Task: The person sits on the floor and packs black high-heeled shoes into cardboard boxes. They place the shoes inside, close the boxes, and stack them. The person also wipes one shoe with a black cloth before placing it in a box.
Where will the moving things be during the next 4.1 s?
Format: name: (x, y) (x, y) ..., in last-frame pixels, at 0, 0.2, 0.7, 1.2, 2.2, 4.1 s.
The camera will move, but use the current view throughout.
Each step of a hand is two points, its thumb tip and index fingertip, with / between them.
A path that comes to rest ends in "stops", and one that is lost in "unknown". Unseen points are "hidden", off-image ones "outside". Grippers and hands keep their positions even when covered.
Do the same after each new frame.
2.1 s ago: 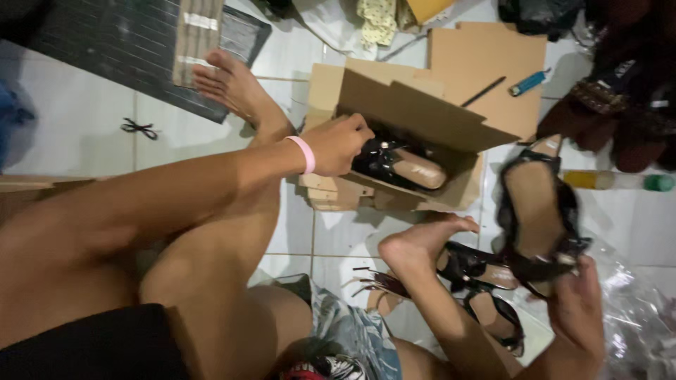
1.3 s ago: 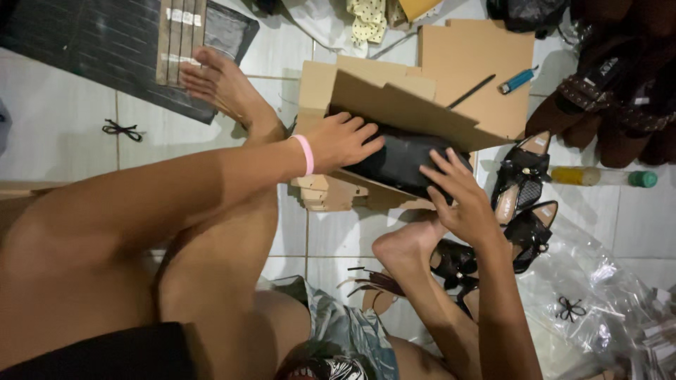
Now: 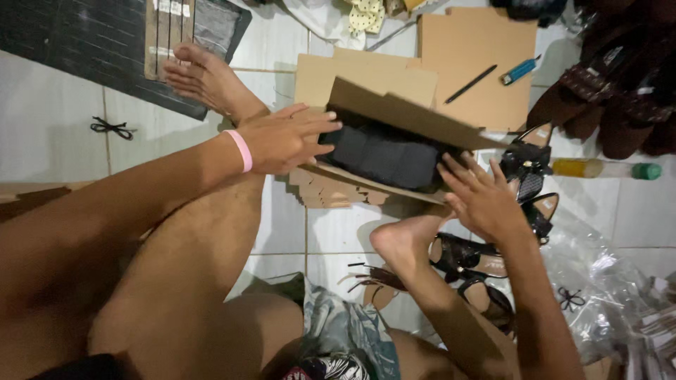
brown cardboard shoe box: (389, 142) (393, 141) (393, 143) (394, 139) (391, 149) (312, 81)
left hand: (311, 162)/(329, 152) (319, 161)/(338, 147) (332, 179)/(352, 135) (331, 172)/(351, 124) (331, 160)/(319, 105) (203, 139)/(202, 35)
right hand: (450, 195)/(445, 166) (449, 194)/(445, 159) (435, 196)/(440, 156) (430, 183)/(439, 153) (398, 190)/(387, 149) (488, 190)/(503, 182)

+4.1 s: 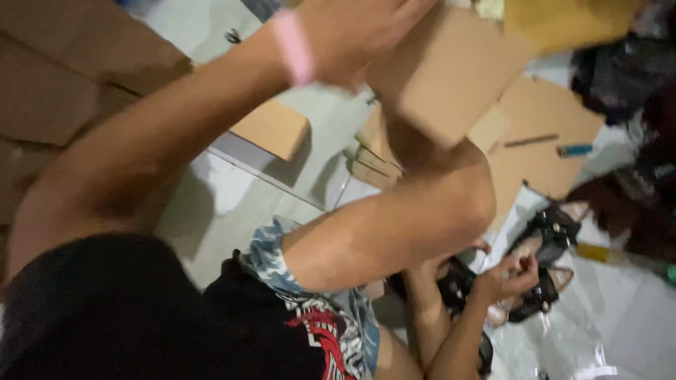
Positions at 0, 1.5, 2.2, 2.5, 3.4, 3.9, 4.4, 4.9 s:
brown cardboard shoe box: (449, 74) (218, 171) stops
brown cardboard shoe box: (422, 94) (422, 94) (422, 94) (422, 94) (422, 94) (440, 159) (507, 188) (461, 173)
left hand: (330, 88)/(386, 10) (368, 126)/(382, 92) (369, 141)/(372, 130) (406, 169)/(410, 151) (384, 172)/(364, 119) (377, 171)/(389, 179) (402, 222)/(415, 201) (406, 164)/(426, 145)
right hand: (516, 255)/(532, 255) (470, 251)/(485, 246) (461, 256)/(469, 254) (461, 251)/(476, 246) (455, 252)/(467, 247) (455, 267)/(465, 257) (476, 243)/(489, 241) (459, 193)/(486, 196)

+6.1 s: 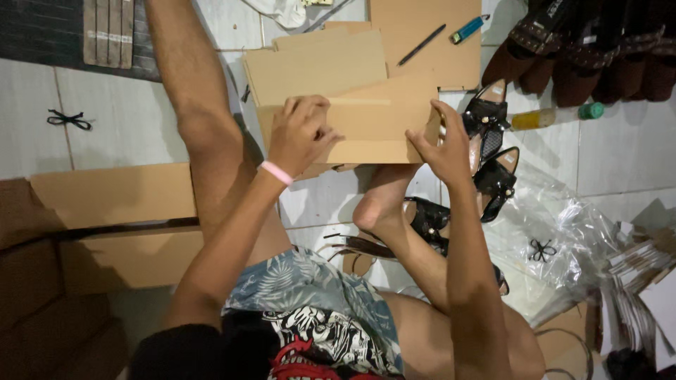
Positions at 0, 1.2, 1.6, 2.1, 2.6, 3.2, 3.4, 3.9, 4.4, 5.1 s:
black pointed mule with bow: (430, 224) (430, 224) (430, 224) (442, 216) (429, 207) (427, 208) (427, 207) (398, 184) (370, 183) (359, 185)
black pointed mule with bow: (499, 281) (471, 267) (485, 259) (483, 246) (465, 225) (470, 226) (490, 225) (450, 226) (460, 227) (463, 234)
left hand: (338, 138)/(326, 120) (227, 119)/(230, 113) (411, 234)/(410, 202) (440, 219)/(431, 181) (381, 184)/(386, 171) (443, 210)/(448, 189) (441, 208)/(442, 194) (405, 219)/(411, 199) (396, 195)/(411, 168) (379, 184)/(402, 163)
right hand: (416, 133)/(437, 106) (461, 269)/(482, 246) (490, 260)/(499, 252) (480, 231)/(503, 229) (481, 219)/(485, 213) (504, 235)/(498, 233) (527, 247)/(525, 233) (416, 258)/(453, 229) (441, 252)/(458, 228) (479, 256)/(496, 240)

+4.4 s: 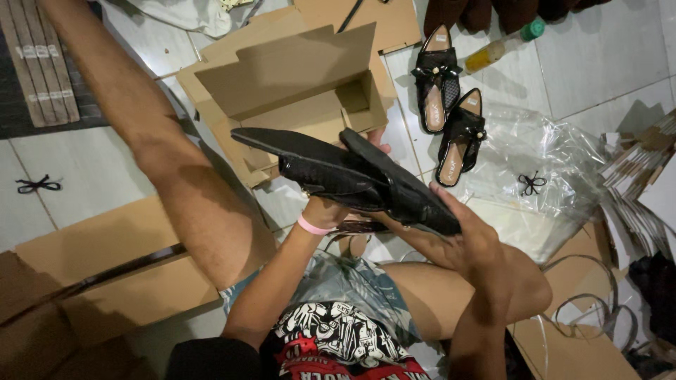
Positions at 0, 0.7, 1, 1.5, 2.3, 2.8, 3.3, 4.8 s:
black pointed mule with bow: (317, 167) (309, 171) (310, 173) (361, 158) (325, 129) (315, 129) (327, 145) (335, 153)
black pointed mule with bow: (404, 185) (411, 189) (410, 190) (420, 196) (401, 194) (411, 199) (417, 198) (444, 173)
left hand: (358, 172)/(368, 141) (341, 166)/(359, 139) (346, 170)/(357, 139) (372, 201)/(359, 155) (321, 131)/(274, 89) (278, 127)/(259, 96) (260, 138)/(273, 103) (293, 161)/(292, 129)
right hand: (415, 214)/(422, 186) (455, 207)/(462, 187) (456, 212)/(460, 187) (434, 204)/(443, 178) (416, 199)/(403, 198) (437, 205)/(422, 195) (441, 203)/(425, 192) (469, 175)/(463, 161)

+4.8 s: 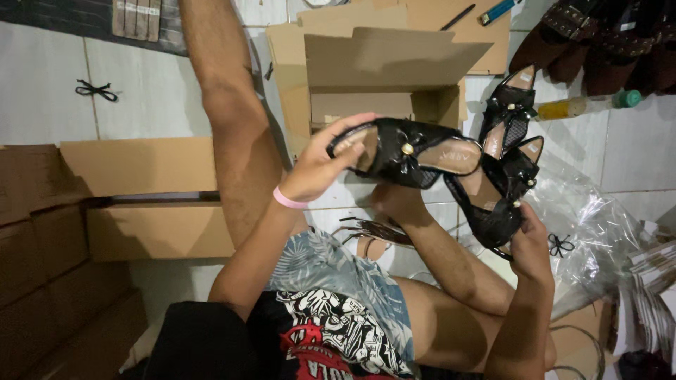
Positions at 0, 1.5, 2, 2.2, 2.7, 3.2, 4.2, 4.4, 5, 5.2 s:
brown cardboard shoe box: (386, 95) (385, 97) (384, 100) (382, 99) (382, 101) (383, 94) (381, 104) (381, 104) (378, 106) (372, 105)
black pointed mule with bow: (486, 206) (389, 116) (381, 114) (381, 114) (381, 114) (381, 114) hidden hidden hidden hidden
left hand: (361, 147)/(369, 115) (334, 147)/(340, 123) (308, 153)/(328, 135) (319, 146)/(339, 135) (339, 153)/(342, 132) (342, 139)/(329, 91) (354, 150)/(360, 144) stops
right hand: (506, 216)/(504, 200) (429, 133)/(427, 118) (446, 142)/(436, 120) (440, 144)/(433, 109) (423, 139)/(429, 102) (401, 112)/(421, 66) (411, 152)/(391, 123) (415, 153)/(395, 126) (417, 143)/(403, 132) (412, 145)/(402, 118)

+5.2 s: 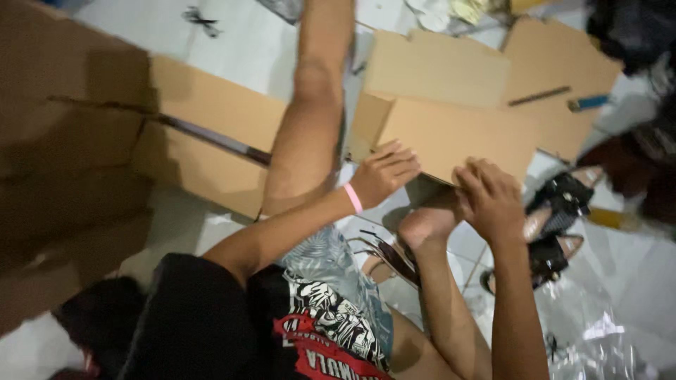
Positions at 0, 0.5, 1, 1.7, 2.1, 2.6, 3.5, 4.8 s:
brown cardboard shoe box: (454, 142) (273, 152) (164, 245) (192, 215) (182, 195) stops
brown cardboard shoe box: (438, 76) (438, 76) (438, 76) (438, 76) (438, 76) (438, 76) (438, 76) (469, 146)
left hand: (408, 178)/(415, 169) (331, 186)/(331, 163) (156, 236)/(177, 219) (187, 206)/(189, 202) (225, 166)/(198, 152) (262, 83)/(246, 64) (366, 155)/(388, 139) (417, 145)/(430, 129)
right hand: (459, 193)/(463, 164) (349, 219)/(369, 158) (377, 229)/(373, 197) (407, 227)/(405, 203) (400, 223)/(399, 204) (385, 220)/(386, 202) (391, 224)/(394, 207) (465, 154)/(500, 150)

